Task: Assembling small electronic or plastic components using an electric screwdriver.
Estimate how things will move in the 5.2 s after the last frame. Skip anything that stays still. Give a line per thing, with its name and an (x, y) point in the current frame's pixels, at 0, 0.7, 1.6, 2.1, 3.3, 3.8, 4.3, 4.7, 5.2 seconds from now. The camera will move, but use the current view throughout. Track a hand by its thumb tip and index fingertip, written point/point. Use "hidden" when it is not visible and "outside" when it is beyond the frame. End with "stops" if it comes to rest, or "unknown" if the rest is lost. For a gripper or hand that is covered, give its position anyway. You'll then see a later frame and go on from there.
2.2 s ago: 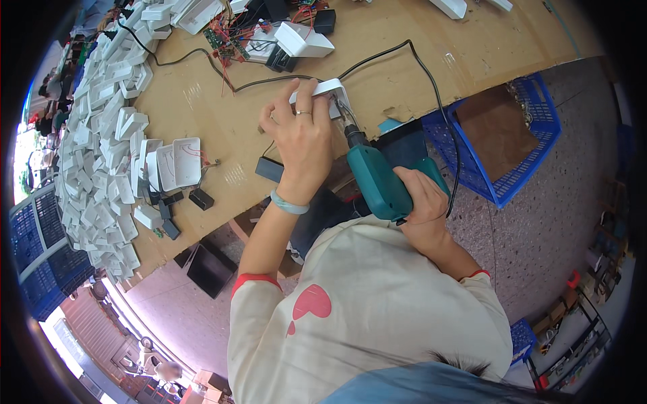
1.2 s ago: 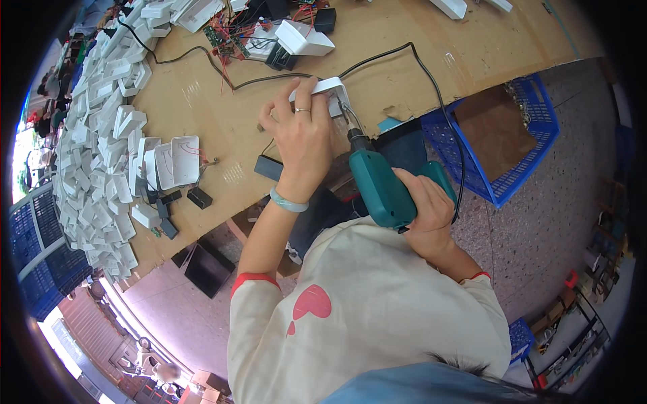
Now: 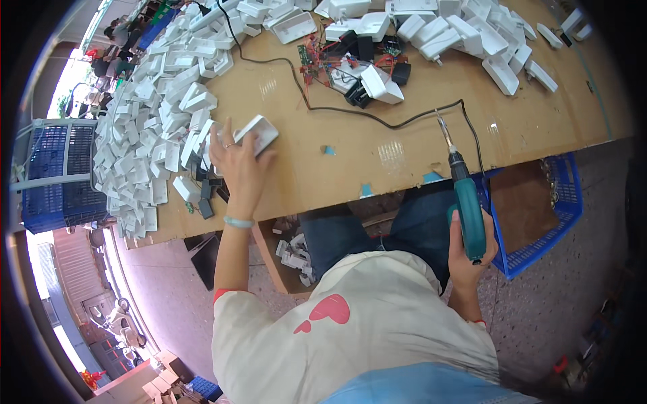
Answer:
teal soldering gun: (468, 210) (486, 197) (489, 205) (481, 209) (405, 203) (397, 195) stops
white plastic housing: hidden (304, 68) (331, 130) (355, 129) (362, 122) stops
left hand: (267, 146)/(254, 137) (294, 79)/(295, 69) (366, 129)/(367, 120) (295, 114)/(305, 106) (358, 131)/(355, 125) stops
right hand: (456, 215)/(468, 209) (471, 205)/(483, 191) (471, 211)/(483, 204) (467, 211)/(478, 209) (411, 216)/(418, 191) (413, 212)/(414, 185) stops

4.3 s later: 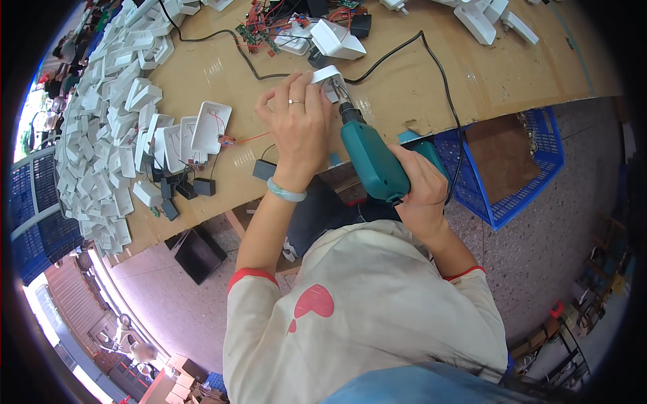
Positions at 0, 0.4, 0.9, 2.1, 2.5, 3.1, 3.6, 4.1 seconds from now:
teal soldering gun: (373, 159) (371, 157) (372, 158) (382, 168) (385, 169) (377, 155) stops

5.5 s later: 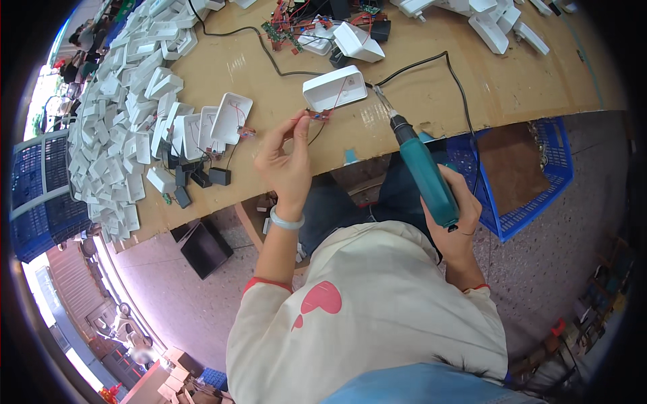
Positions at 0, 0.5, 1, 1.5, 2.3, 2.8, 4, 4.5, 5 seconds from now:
teal soldering gun: (428, 179) (409, 169) (395, 153) (393, 152) (395, 155) (426, 173) (461, 150) (482, 145) (486, 153)
white plastic housing: (335, 89) (339, 82) (341, 81) (343, 81) (343, 81) (343, 80) (230, 106) stops
white plastic housing: hidden hidden hidden hidden hidden hidden hidden (331, 100) (350, 118)
left hand: (304, 120)/(300, 113) (339, 102)/(335, 98) (341, 96)/(338, 89) (341, 95)/(338, 88) (340, 95)/(337, 88) (342, 95)/(337, 90) (244, 1)/(226, 8) (324, 120)/(338, 95) (361, 96)/(361, 58)
right hand: (426, 190)/(434, 165) (414, 186)/(418, 160) (405, 174)/(406, 145) (405, 174)/(405, 146) (408, 176)/(409, 151) (419, 181)/(428, 162) (446, 158)/(458, 158) (462, 150)/(474, 148) (463, 158)/(474, 161)

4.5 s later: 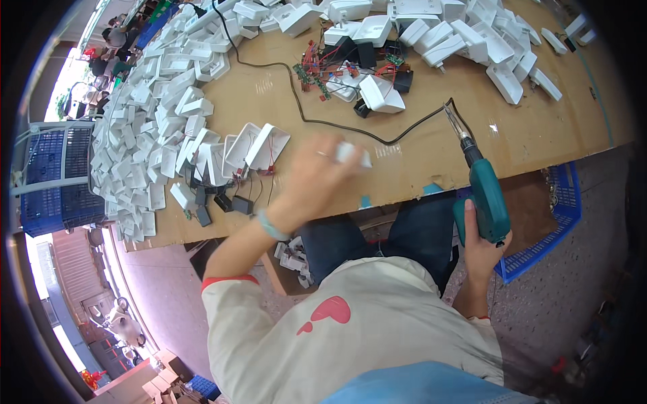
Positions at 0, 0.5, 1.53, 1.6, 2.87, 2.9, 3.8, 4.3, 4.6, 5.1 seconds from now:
teal soldering gun: (488, 197) (491, 205) (473, 229) (469, 234) (415, 234) (415, 234) (410, 233) (410, 236) (411, 238) (435, 257)
white plastic housing: (353, 156) (369, 177) (369, 177) (369, 177) (371, 161) (371, 161) (369, 159) (369, 158) (370, 157) (370, 166)
black battery with wired circuit board: hidden hidden (295, 116) (298, 120) (312, 138) stops
left hand: (344, 165)/(360, 144) (380, 145)/(384, 110) (290, 113)/(292, 108) (297, 120)/(298, 115) (368, 166)/(371, 156) (368, 166)/(371, 156) (370, 167)/(373, 157) (369, 167)/(374, 157) (369, 166)/(375, 157) (362, 168)/(358, 161)
right hand: (469, 202)/(480, 199) (469, 210)/(479, 212) (452, 235)/(467, 222) (449, 240)/(464, 225) (419, 250)/(425, 222) (418, 250)/(425, 222) (414, 251)/(422, 227) (419, 255)/(422, 230) (414, 254)/(422, 228) (428, 259)/(441, 241)

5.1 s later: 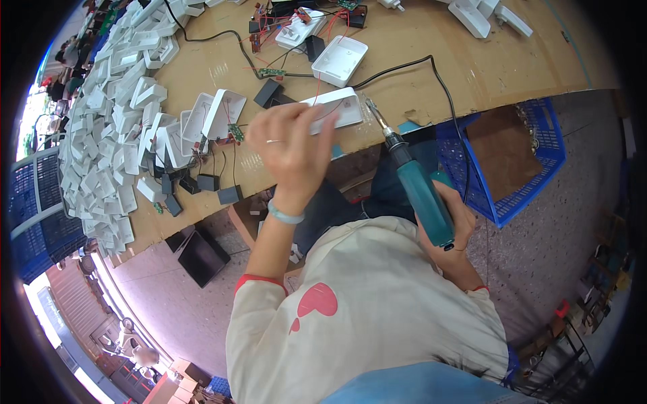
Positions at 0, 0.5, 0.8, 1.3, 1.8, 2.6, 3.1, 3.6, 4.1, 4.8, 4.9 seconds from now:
teal soldering gun: (425, 200) (433, 200) (426, 205) (411, 204) (402, 197) (394, 186) (390, 187) (392, 190) (414, 204) (452, 185) (448, 184)
white plastic housing: (334, 110) (334, 110) (334, 110) (329, 109) (331, 105) (333, 105) (333, 104) (334, 105) (335, 105) (217, 72) (169, 73)
black battery with wired circuit board: (268, 94) (268, 94) (268, 94) (268, 94) (268, 94) (268, 94) (268, 94) (268, 94) (268, 94) (265, 103) (252, 106)
left hand: (326, 115)/(320, 107) (324, 84)/(312, 81) (331, 130)/(341, 119) (326, 132)/(329, 122) (333, 122)/(333, 114) (334, 119)/(331, 114) (334, 117)/(331, 115) (334, 118)/(330, 117) (333, 118)/(330, 115) (214, 73)/(215, 63) (137, 81)/(159, 56)
right hand: (417, 204)/(428, 181) (422, 200)/(435, 181) (419, 209)/(429, 188) (410, 213)/(416, 190) (402, 212)/(408, 182) (399, 205)/(403, 174) (396, 203)/(401, 177) (397, 205)/(402, 178) (411, 215)/(420, 186) (432, 184)/(444, 182) (429, 184)/(441, 182)

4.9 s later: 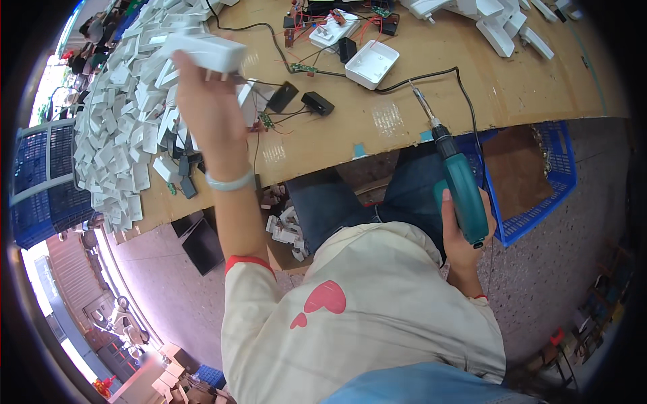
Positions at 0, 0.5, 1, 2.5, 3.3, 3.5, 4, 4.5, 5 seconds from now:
teal soldering gun: (464, 195) (472, 184) (493, 188) (479, 182) (443, 184) (441, 182) (432, 166) (429, 160) (427, 159)
white plastic housing: (205, 53) (207, 60) (208, 65) stops
white plastic housing: (372, 65) (372, 65) (375, 67) (359, 105) (362, 99) stops
black battery with wired circuit board: (282, 97) (245, 91) (215, 87) stops
left hand: (172, 56)/(196, 35) (183, 105)/(170, 112) (348, 75)/(357, 70) (265, 136)/(276, 120) (357, 110)/(358, 103) stops
right hand: (446, 192)/(458, 192) (453, 184)/(464, 184) (469, 185)/(484, 175) (455, 186)/(469, 171) (439, 190)/(448, 172) (438, 190)/(445, 170) (433, 179)/(437, 155) (433, 176)/(436, 150) (433, 174)/(434, 147)

